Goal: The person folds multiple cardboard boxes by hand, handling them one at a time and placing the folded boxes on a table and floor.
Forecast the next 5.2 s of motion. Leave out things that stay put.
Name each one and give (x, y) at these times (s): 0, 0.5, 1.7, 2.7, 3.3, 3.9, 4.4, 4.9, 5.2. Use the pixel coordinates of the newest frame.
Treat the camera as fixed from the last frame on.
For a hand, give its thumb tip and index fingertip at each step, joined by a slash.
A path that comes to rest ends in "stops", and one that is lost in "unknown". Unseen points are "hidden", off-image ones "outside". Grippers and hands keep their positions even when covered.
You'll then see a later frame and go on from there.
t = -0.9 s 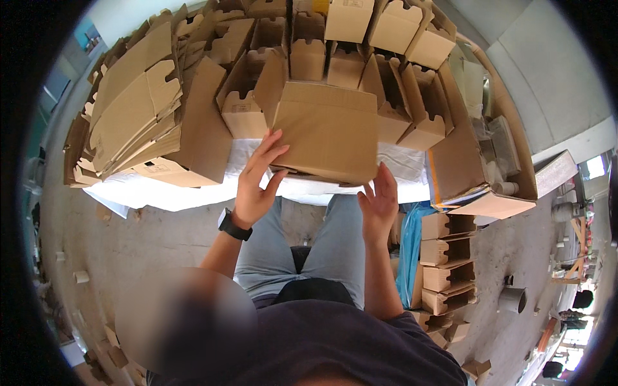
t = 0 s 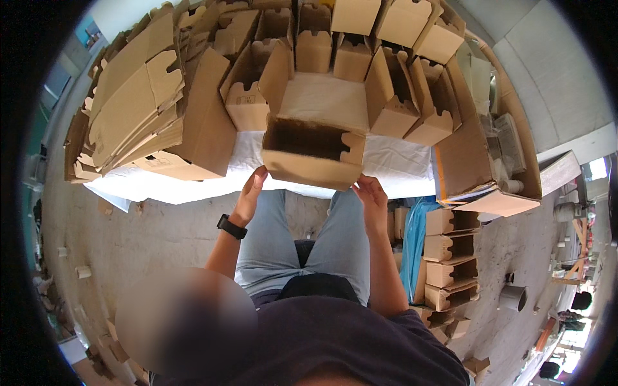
open brown cardboard box: (313, 152) (316, 165) (354, 244) (429, 351) (426, 344) stops
brown cardboard box with closed flaps: hidden hidden (378, 282) (378, 282) (378, 282) (378, 282) (381, 277) (409, 262) (408, 252)
left hand: (257, 176)/(268, 162) (260, 176)/(272, 166) (329, 207)/(338, 198) (345, 258)/(352, 245) (339, 256)/(347, 243) (338, 264)/(348, 245) (343, 263)/(352, 243) (344, 269)/(358, 236) (356, 283)/(368, 206)
right hand: (361, 188)/(357, 177) (359, 181)/(358, 170) (382, 280)/(395, 260) (415, 367)/(408, 364) (416, 366)/(412, 369) (341, 280)/(345, 273) (355, 275)/(357, 273) (414, 298)/(418, 297) (415, 279)/(417, 263)

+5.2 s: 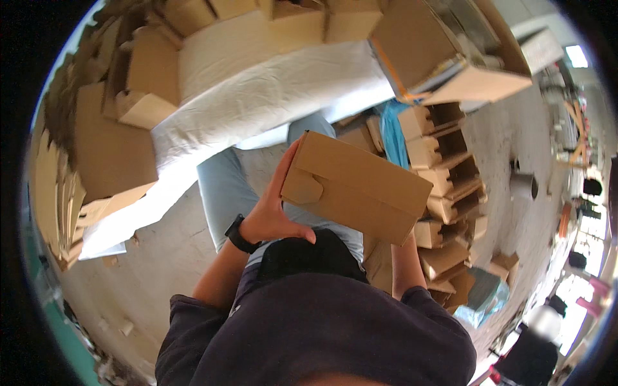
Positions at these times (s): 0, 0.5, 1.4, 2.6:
brown cardboard box with closed flaps: (355, 187) (161, 165) (123, 164) (128, 167)
left hand: (316, 241)/(295, 141) (207, 182)/(150, 146) (185, 160)/(147, 141) (187, 162)/(145, 144)
right hand: (403, 199)/(400, 179) (309, 135)/(298, 115) (251, 120)/(246, 76) (239, 79)/(243, 70)

